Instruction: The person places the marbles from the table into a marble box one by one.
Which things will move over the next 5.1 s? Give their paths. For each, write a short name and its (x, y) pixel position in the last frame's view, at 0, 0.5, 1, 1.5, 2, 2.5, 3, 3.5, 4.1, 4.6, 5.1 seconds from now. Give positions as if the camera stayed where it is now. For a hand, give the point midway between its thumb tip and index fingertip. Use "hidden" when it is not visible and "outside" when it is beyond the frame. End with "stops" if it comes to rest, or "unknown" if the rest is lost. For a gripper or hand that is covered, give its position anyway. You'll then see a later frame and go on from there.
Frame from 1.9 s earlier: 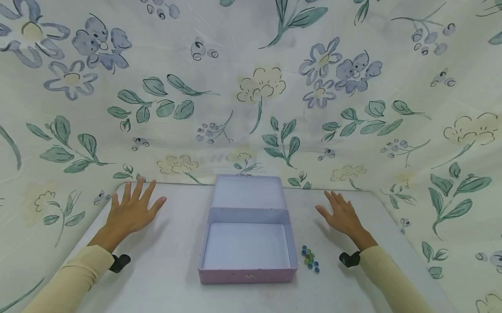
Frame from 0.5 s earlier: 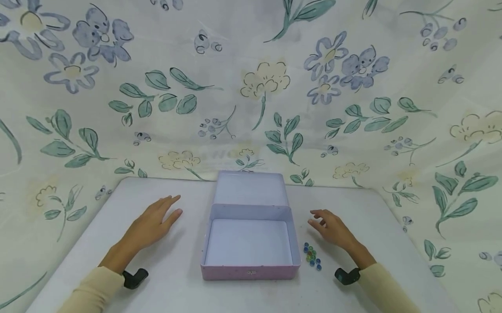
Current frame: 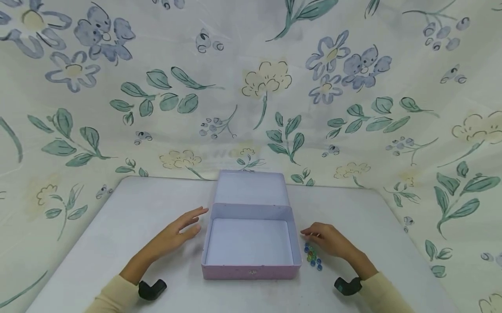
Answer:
teal-blue glass marble: (307, 245) (305, 245) (303, 244) (305, 239) (305, 225) (288, 212) (267, 207) (245, 216) (235, 224) (234, 232) (235, 234)
left hand: (193, 217) (199, 224) stops
right hand: (291, 235) (291, 245) (291, 245) (293, 240) (292, 227) (276, 215) (256, 210) (233, 218) (224, 227) (222, 235) (223, 235)

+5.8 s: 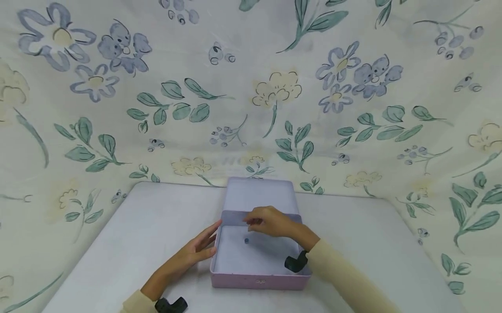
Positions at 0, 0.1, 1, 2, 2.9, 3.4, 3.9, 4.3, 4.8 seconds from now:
gray-green glass marble: (322, 260) (322, 260) (322, 260) (320, 258) (319, 246) (318, 228) (298, 219) (267, 220) (254, 228)
right hand: (234, 225) (239, 223) (299, 235) (305, 257) (305, 245) (304, 229) (284, 221) (256, 223) (243, 228)

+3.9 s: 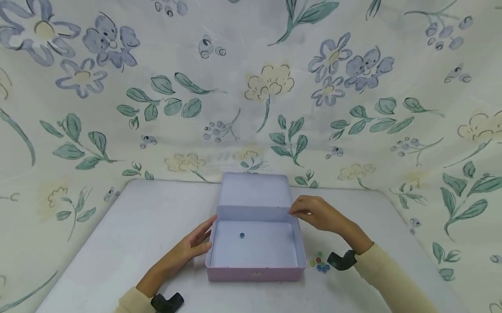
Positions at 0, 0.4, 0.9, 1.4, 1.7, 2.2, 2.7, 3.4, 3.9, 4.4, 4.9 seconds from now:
gray-green glass marble: (292, 213) (261, 215) (249, 223) (251, 228) (252, 232) (253, 234) (256, 238) stops
right hand: (278, 216) (251, 218) (238, 224) (240, 229) (239, 232) (241, 234) (240, 224) (283, 221) (293, 241) (290, 255) (290, 256)

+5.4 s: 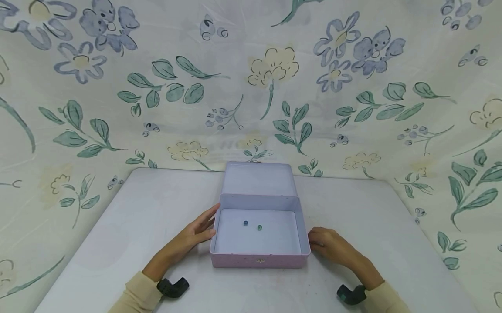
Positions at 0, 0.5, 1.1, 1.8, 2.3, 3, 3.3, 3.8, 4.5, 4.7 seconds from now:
dark blue glass marble: (311, 243) (310, 229) (306, 211) (279, 206) (263, 209) (253, 211) (253, 213) (254, 221) stops
right hand: (293, 243) (297, 229) (294, 212) (267, 208) (251, 211) (242, 212) (241, 213) (241, 222) stops

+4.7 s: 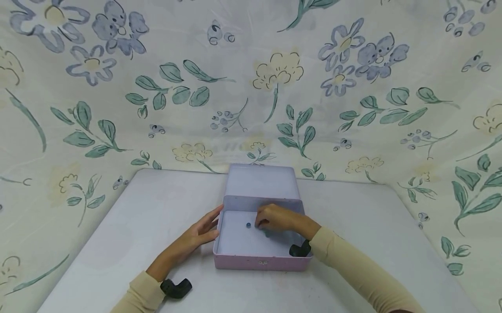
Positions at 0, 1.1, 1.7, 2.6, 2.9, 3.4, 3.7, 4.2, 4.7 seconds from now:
light green glass marble: (326, 245) (326, 245) (326, 245) (326, 245) (323, 245) (322, 245) (323, 242) (323, 230) (316, 218)
right hand: (245, 226) (252, 212) (289, 212) (312, 241) (310, 245) (310, 245) (311, 242) (311, 231) (304, 220)

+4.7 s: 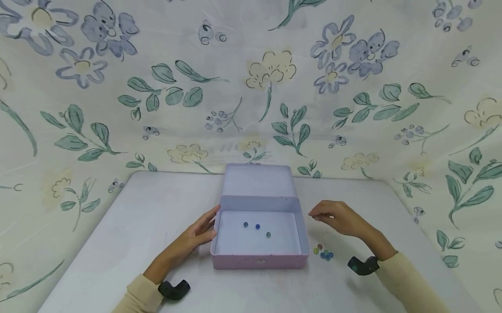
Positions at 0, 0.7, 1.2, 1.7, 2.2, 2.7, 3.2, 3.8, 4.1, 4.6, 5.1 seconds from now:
light green glass marble: (311, 216) (290, 206) (270, 206) (259, 212) (257, 218) (258, 221) (259, 221) (262, 224) stops
right hand: (300, 218) (278, 208) (259, 207) (247, 212) (245, 219) (246, 221) (246, 222) (245, 220) (246, 214) (270, 208) (296, 216)

